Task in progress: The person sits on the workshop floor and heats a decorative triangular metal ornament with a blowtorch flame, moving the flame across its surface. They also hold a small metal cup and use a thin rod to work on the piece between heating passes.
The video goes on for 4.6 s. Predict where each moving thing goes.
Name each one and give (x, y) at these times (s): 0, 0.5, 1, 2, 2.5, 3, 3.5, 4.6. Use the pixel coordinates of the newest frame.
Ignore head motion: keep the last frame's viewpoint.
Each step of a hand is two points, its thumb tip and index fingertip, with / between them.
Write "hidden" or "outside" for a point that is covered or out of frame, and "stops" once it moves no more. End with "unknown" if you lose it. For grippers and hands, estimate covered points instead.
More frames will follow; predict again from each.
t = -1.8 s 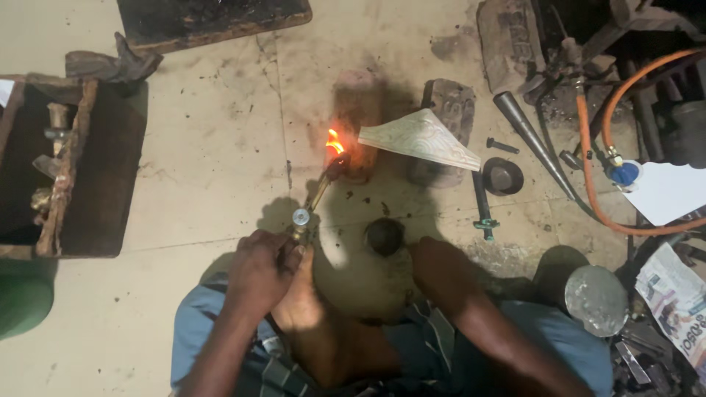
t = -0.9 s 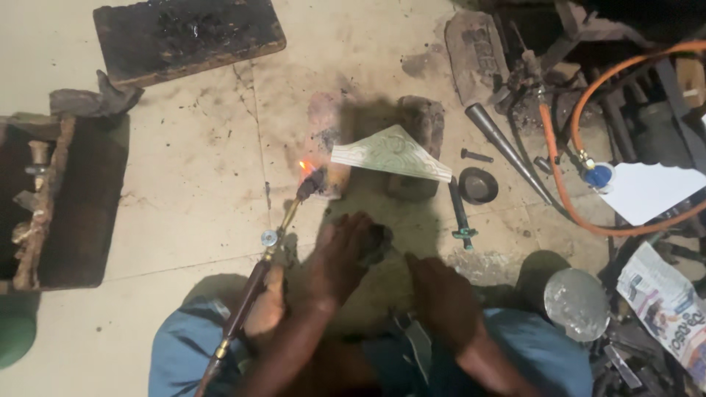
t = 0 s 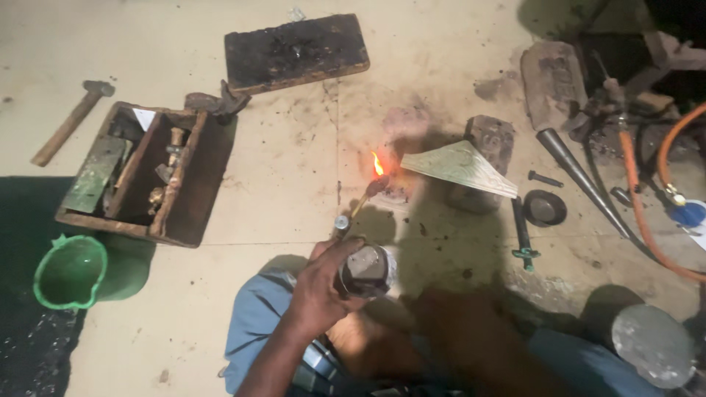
left hand: (370, 298)/(360, 241) (366, 302)/(351, 244) (366, 307)/(349, 245) (367, 313)/(348, 251) (370, 314)/(352, 252) (371, 314)/(353, 251) (372, 310)/(355, 247) (370, 312)/(354, 245)
right hand: (431, 330)/(425, 314) (429, 319)/(420, 298) (414, 329)/(407, 297) (415, 338)/(410, 312) (411, 335)/(407, 302) (412, 338)/(405, 304) (414, 331)/(411, 303) (420, 341)/(411, 303)

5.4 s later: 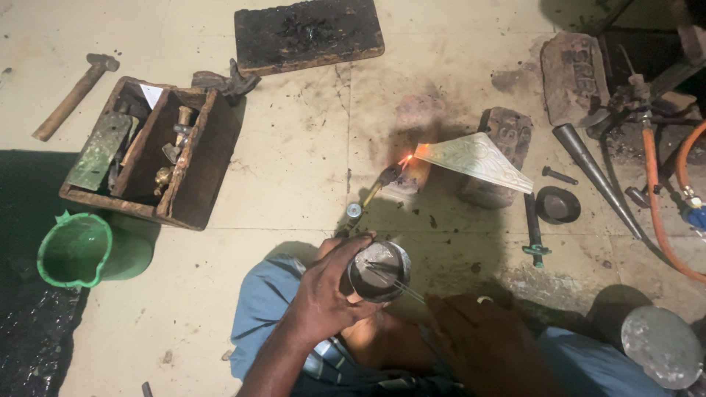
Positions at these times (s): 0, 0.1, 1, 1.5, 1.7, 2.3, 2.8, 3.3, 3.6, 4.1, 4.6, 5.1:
small metal cup of grey paste: (378, 271) (377, 272) (377, 271) (378, 269) (374, 267) (377, 272) (378, 271) (361, 261) (370, 250) (381, 258) (383, 259) (321, 254)
long metal tweezers: (405, 288) (404, 290) (408, 292) (422, 295) (434, 288) (422, 291) (403, 275) (445, 270) (458, 265) (421, 261) (427, 264) (437, 203)
left hand: (380, 306)/(369, 234) (380, 307)/(368, 234) (379, 305)/(366, 235) (378, 302)/(367, 237) (385, 297)/(361, 235) (377, 302)/(366, 241) (381, 306)/(366, 239) (393, 291)/(349, 229) (376, 291)/(353, 220) (379, 291)/(368, 227) (379, 293)/(368, 225) (340, 276)/(296, 228)
right hand: (434, 337)/(431, 300) (431, 339)/(428, 301) (437, 336)/(433, 302) (449, 309)/(451, 289) (480, 304)/(476, 294) (458, 326)/(448, 300) (441, 324)/(435, 294) (487, 322)/(487, 295) (483, 326)/(476, 297) (458, 303)/(450, 275) (456, 298)/(458, 273) (539, 257)/(548, 242)

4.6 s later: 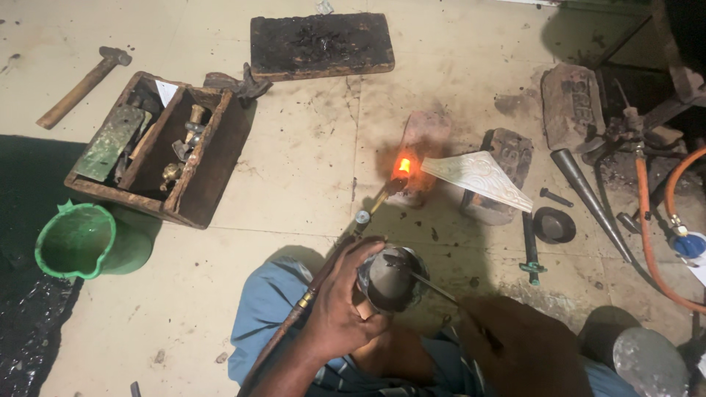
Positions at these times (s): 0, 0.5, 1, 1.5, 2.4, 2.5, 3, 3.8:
small metal cup of grey paste: (392, 279) (323, 266) (289, 256) (288, 252) (287, 252) (287, 253) (326, 214) (317, 215)
long metal tweezers: (435, 288) (448, 231) (459, 187) (461, 187) (461, 186) (466, 189) (426, 282) (426, 291)
left hand: (382, 313)/(378, 242) (341, 291)/(302, 237) (311, 273)/(275, 238) (309, 268)/(273, 234) (310, 269)/(272, 235) (311, 270)/(270, 232) (335, 234)/(315, 195) (308, 260)/(286, 235)
right hand: (461, 326)/(464, 300) (547, 292)/(557, 277) (474, 201)/(478, 191) (468, 196)/(464, 188) (474, 199)/(469, 187) (482, 205)/(481, 196) (450, 303)/(447, 294) (488, 249)/(491, 244)

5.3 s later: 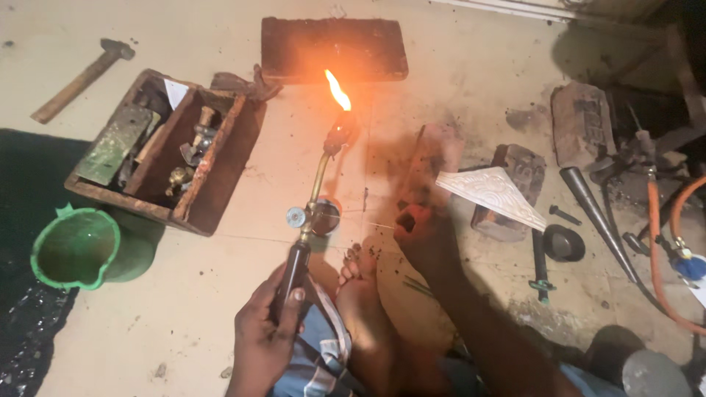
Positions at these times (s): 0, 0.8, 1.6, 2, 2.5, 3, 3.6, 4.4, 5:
brass gas blowtorch: (302, 219) (407, 278) (385, 267) (388, 265) (394, 236) (389, 230) (393, 214) (383, 228) (369, 215)
thin brazing rod: (366, 222) (637, 299) (611, 282) (618, 278) (637, 274) (619, 266) (609, 265) (599, 258) hidden
left hand: (300, 295)/(291, 265) (373, 334)/(376, 308) (365, 324)/(375, 286) (362, 311)/(365, 282) (382, 283)/(377, 262) (390, 254)/(366, 233) (387, 217)/(371, 230) (399, 237)/(367, 228) (375, 257)/(373, 245)
right hand: (400, 227)/(401, 221) (694, 340)/(700, 335) (671, 321)/(674, 319) (677, 321)/(679, 318) (701, 328)/(705, 323) (688, 336)/(705, 328) (667, 332)/(684, 326) (657, 311)/(666, 306) (687, 321)/(679, 314)

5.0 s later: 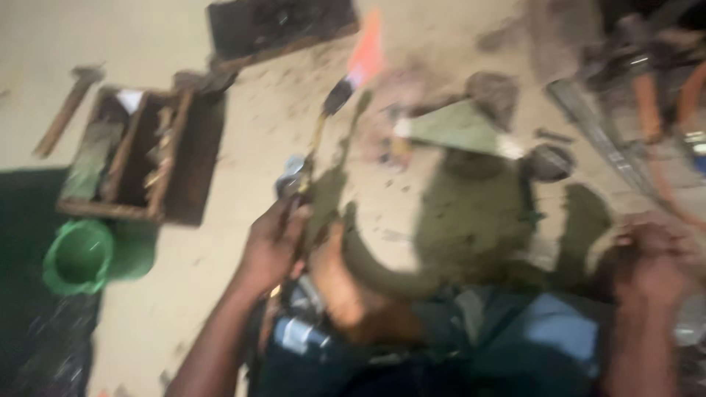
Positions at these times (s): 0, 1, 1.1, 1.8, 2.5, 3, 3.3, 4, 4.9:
brass gas blowtorch: (296, 174) (364, 229) (364, 228) (368, 229) (331, 223) (362, 224) (359, 222) (352, 220) (360, 212)
left hand: (305, 213)/(310, 203) (364, 268)/(354, 250) (364, 266)/(354, 247) (366, 267)/(359, 262) (346, 262)/(349, 267) (360, 264)/(360, 269) (359, 262)/(357, 260) (359, 259)/(355, 245) (359, 250)/(338, 203)
right hand: (674, 218)/(666, 213) (542, 166)/(545, 158) (539, 165)/(542, 158) stops

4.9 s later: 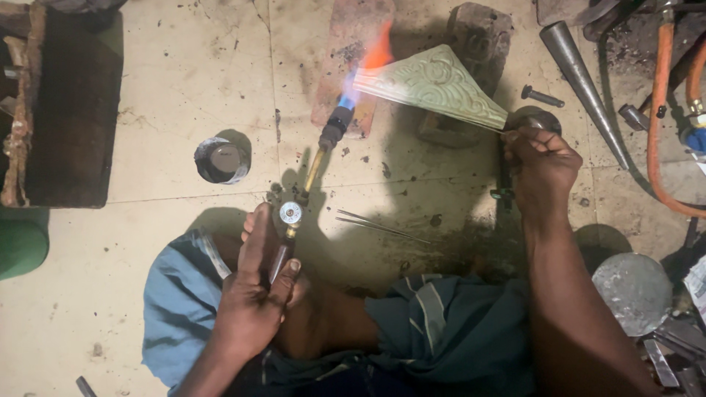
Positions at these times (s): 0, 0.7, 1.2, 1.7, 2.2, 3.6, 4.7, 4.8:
brass gas blowtorch: (291, 213) (290, 207) (287, 203) (287, 203) (292, 205) (283, 194) stops
left hand: (292, 260)/(258, 205) (275, 288)/(270, 207) (287, 280)/(260, 196) (288, 278)/(266, 196) (285, 282)/(274, 197) (283, 222)/(271, 174) (288, 218)/(268, 161) (288, 212)/(268, 161)

